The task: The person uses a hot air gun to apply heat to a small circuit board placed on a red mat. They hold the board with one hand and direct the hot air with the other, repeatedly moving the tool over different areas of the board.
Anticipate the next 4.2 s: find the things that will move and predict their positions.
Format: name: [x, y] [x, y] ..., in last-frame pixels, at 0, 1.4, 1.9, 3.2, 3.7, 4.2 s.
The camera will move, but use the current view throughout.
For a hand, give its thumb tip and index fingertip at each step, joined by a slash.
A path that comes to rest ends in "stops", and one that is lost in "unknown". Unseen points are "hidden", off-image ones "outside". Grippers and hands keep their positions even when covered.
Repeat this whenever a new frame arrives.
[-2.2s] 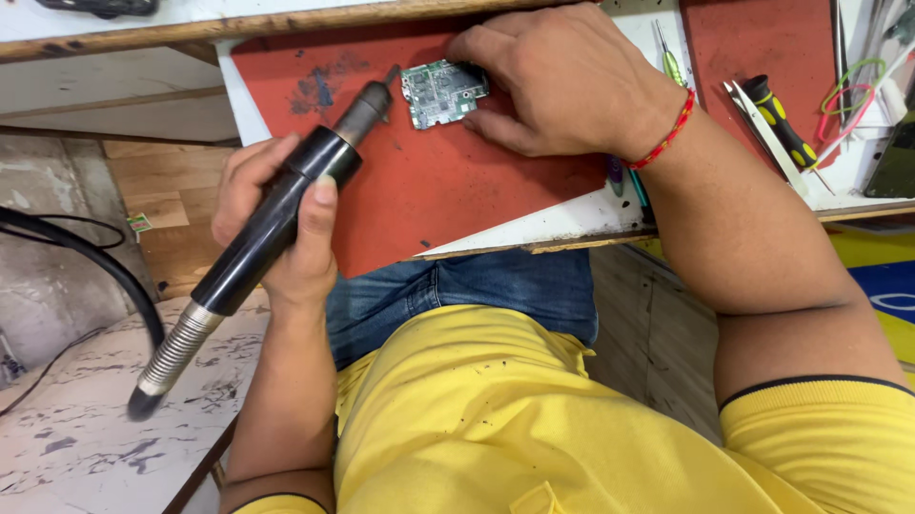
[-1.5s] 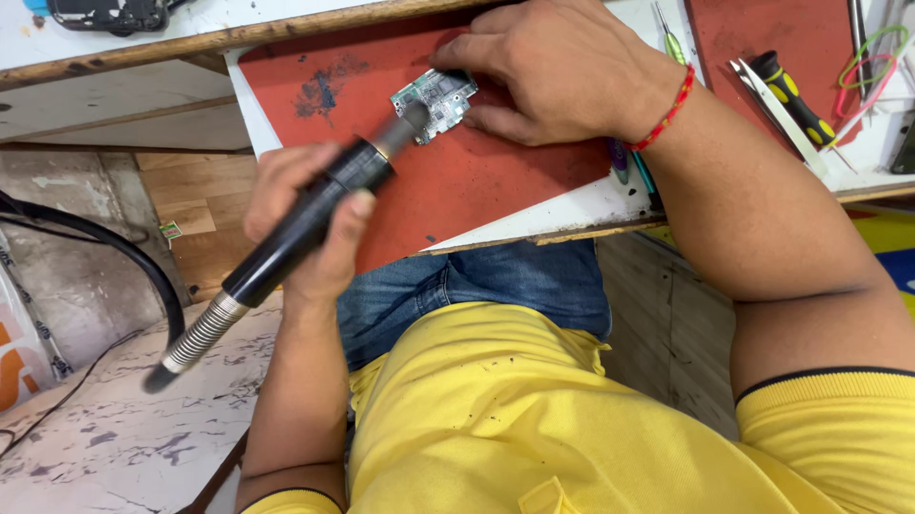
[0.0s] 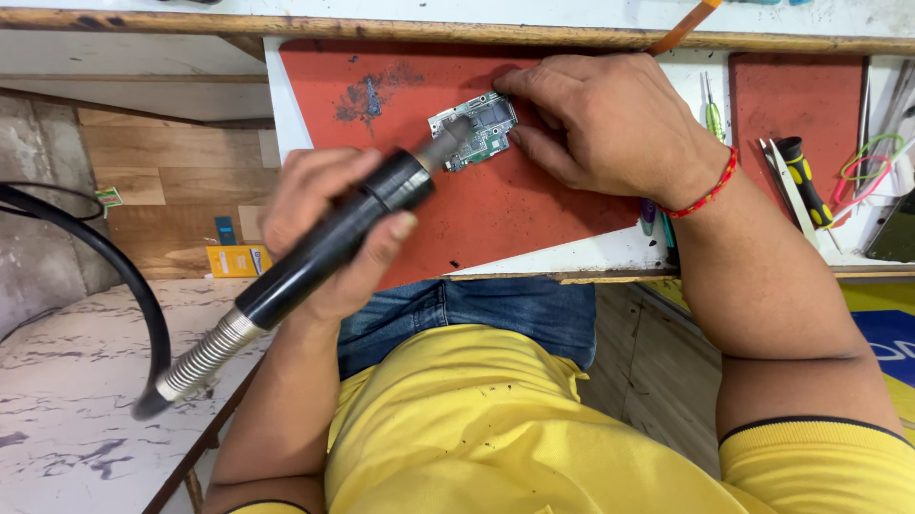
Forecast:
black hot air gun: [320, 254] [302, 246] [317, 246] [325, 259] [329, 256] [344, 243]
small green circuit board: [473, 130] [496, 121] [482, 120] [471, 129] [465, 129] [479, 126]
left hand: [420, 215]/[379, 154] [405, 208]/[368, 161] [409, 209]/[371, 163] [411, 230]/[378, 178] [423, 227]/[387, 169] [426, 224]/[391, 167]
right hand: [520, 133]/[502, 83] [536, 140]/[508, 83] [521, 144]/[503, 83] [524, 128]/[503, 75] [518, 135]/[497, 88] [538, 380]/[562, 333]

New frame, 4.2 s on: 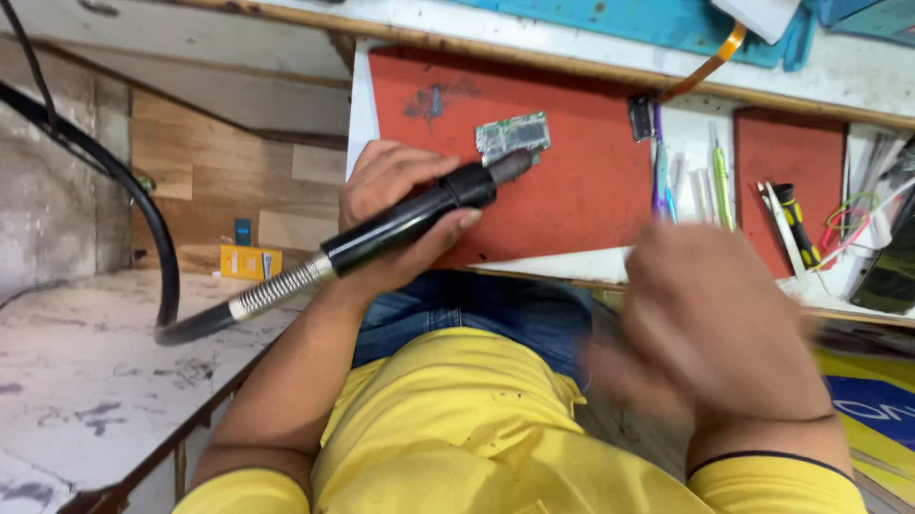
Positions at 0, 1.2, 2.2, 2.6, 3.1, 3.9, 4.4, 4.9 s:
black hot air gun: [397, 224] [392, 230] [378, 234] [378, 237] [376, 240] [366, 227] [386, 234] [395, 242]
left hand: [470, 213]/[445, 161] [469, 206]/[445, 165] [462, 214]/[434, 171] [460, 216]/[435, 172] [462, 212]/[432, 166] [451, 205]/[423, 162] [474, 217]/[448, 171] [483, 229]/[456, 181]
right hand: [568, 345]/[594, 298] [621, 148]/[614, 91] [556, 161]/[547, 118] [559, 162]/[549, 118] [550, 154]/[540, 104] [567, 145]/[564, 104] [564, 146]/[554, 103] [561, 147]/[554, 105]

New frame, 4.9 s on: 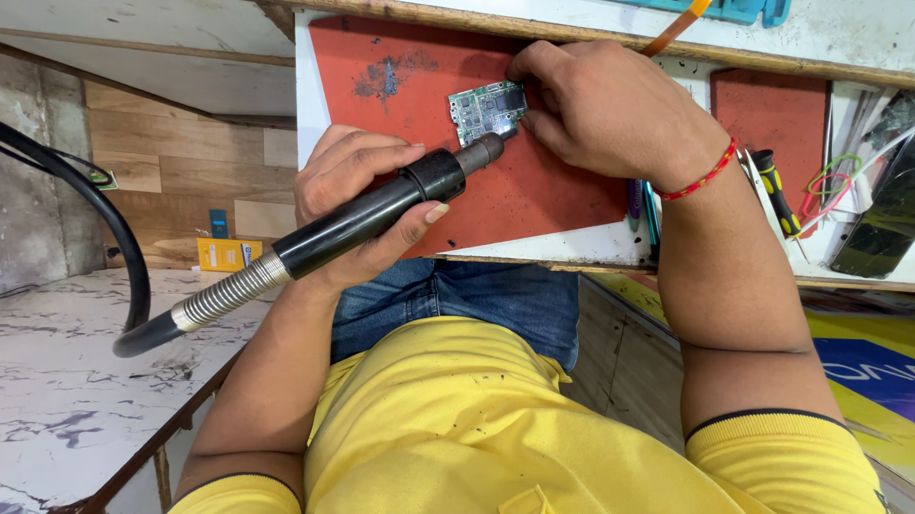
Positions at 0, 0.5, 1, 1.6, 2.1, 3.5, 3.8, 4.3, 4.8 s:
black hot air gun: [352, 221] [351, 222] [332, 232] [311, 211] [317, 219] [311, 215] [322, 223] [323, 210] [317, 206]
small green circuit board: [488, 111] [487, 114] [489, 116] [495, 110] [497, 121] [487, 114] [475, 115] [475, 103] [470, 95]
left hand: [446, 205]/[416, 153] [446, 208]/[416, 157] [420, 202]/[393, 157] [391, 180]/[368, 142] [394, 192]/[385, 164] [396, 193]/[379, 160] [406, 205]/[384, 164] [415, 188]/[388, 148] [404, 181]/[378, 145]
right hand: [530, 116]/[521, 71] [531, 117]/[520, 73] [520, 151]/[499, 73] [530, 141]/[510, 87] [532, 149]/[509, 94] [521, 147]/[501, 91] [508, 139]/[498, 92] [510, 125]/[488, 72] [505, 124]/[488, 64]

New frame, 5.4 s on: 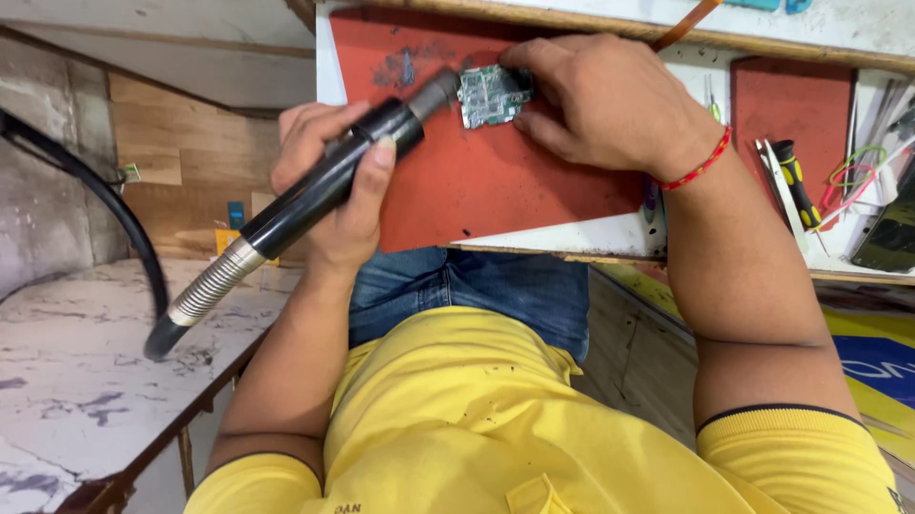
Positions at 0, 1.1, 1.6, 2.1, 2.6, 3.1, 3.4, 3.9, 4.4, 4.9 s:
black hot air gun: [315, 193] [343, 203] [346, 209] [345, 212] [346, 211] [344, 206] [323, 199] stops
left hand: [400, 155]/[373, 120] [431, 179]/[406, 136] [439, 188]/[407, 141] [437, 184]/[406, 137] [435, 184]/[400, 135] [428, 177]/[400, 135] [407, 154]/[373, 119] [398, 160]/[374, 126] [412, 166]/[381, 130] [411, 161]/[382, 128]
right hand: [525, 118]/[508, 58] [525, 112]/[511, 55] [523, 105]/[506, 57] [521, 106]/[511, 56] [527, 104]/[511, 57] [529, 105]/[515, 61] [534, 116]/[510, 55] [535, 114]/[526, 58] [540, 106]/[512, 47] [528, 116]/[500, 60]

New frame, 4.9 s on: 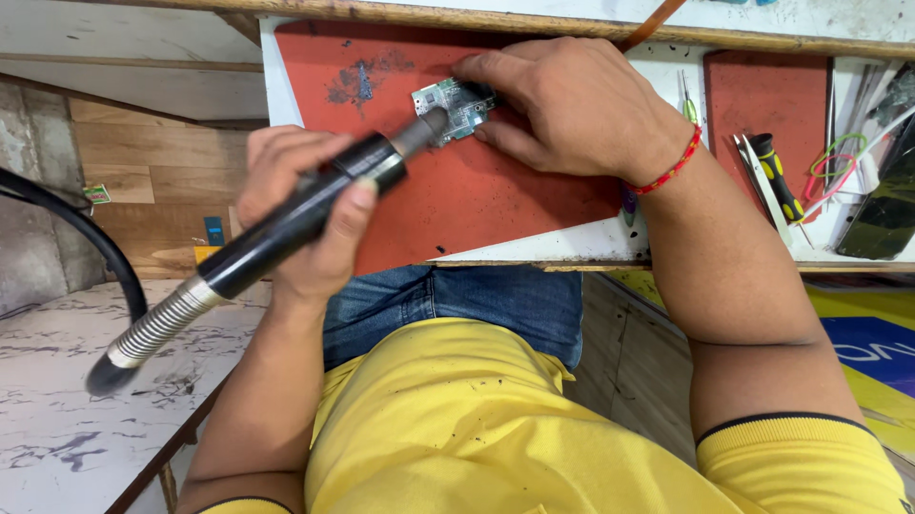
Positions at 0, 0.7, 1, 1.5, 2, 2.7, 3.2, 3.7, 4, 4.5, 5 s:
black hot air gun: [284, 227] [291, 228] [306, 236] [309, 232] [312, 234] [313, 229] [316, 224] [304, 229] [310, 231] [303, 223] [308, 222]
left hand: [374, 183]/[343, 149] [386, 191]/[352, 150] [408, 214]/[376, 159] [412, 207]/[377, 157] [411, 210]/[377, 163] [413, 208]/[381, 159] [411, 199]/[382, 155] [397, 204]/[371, 159] [399, 200]/[368, 154] [394, 185]/[361, 147] [401, 192]/[369, 149]
right hand: [496, 128]/[463, 73] [496, 120]/[472, 73] [493, 118]/[472, 71] [494, 115]/[470, 68] [494, 115]/[470, 68] [504, 116]/[476, 67] [503, 118]/[475, 70] [502, 117]/[478, 73] [503, 116]/[480, 73] [503, 110]/[479, 65] [505, 104]/[484, 58]

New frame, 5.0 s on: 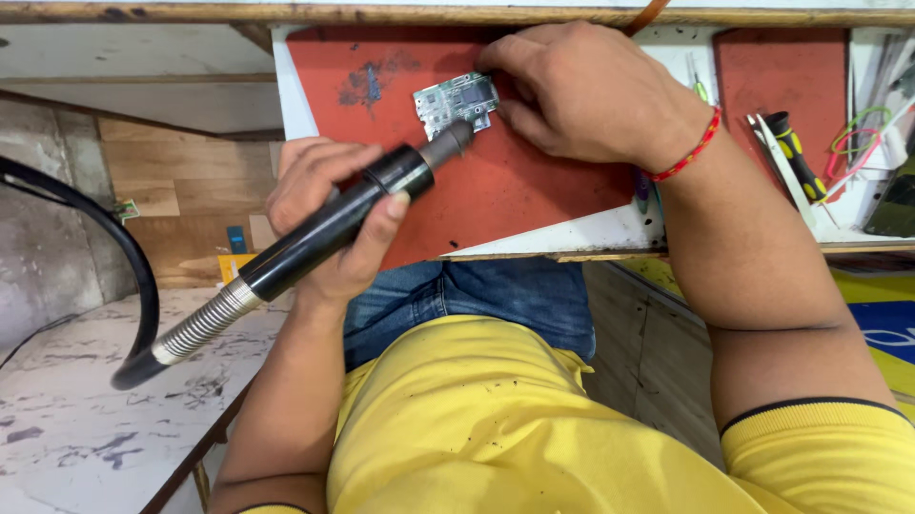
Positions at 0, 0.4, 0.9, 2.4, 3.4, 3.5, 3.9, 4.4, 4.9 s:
black hot air gun: [319, 234] [319, 233] [338, 233] [311, 242] [308, 232] [329, 240] [314, 236] stops
small green circuit board: [456, 104] [454, 109] [459, 109] [469, 106] [482, 108] [476, 104] [473, 107] [468, 109] [458, 117]
left hand: [406, 201]/[374, 161] [409, 204]/[378, 161] [428, 203]/[390, 161] [390, 201]/[358, 165] [392, 189]/[361, 154] [416, 213]/[386, 171] [398, 197]/[363, 155] stops
right hand: [505, 109]/[482, 65] [508, 115]/[483, 69] [508, 117]/[482, 74] [512, 127]/[484, 75] [524, 121]/[480, 70] [522, 118]/[476, 75] [504, 126]/[489, 66] [512, 116]/[497, 75] [501, 119]/[484, 75]

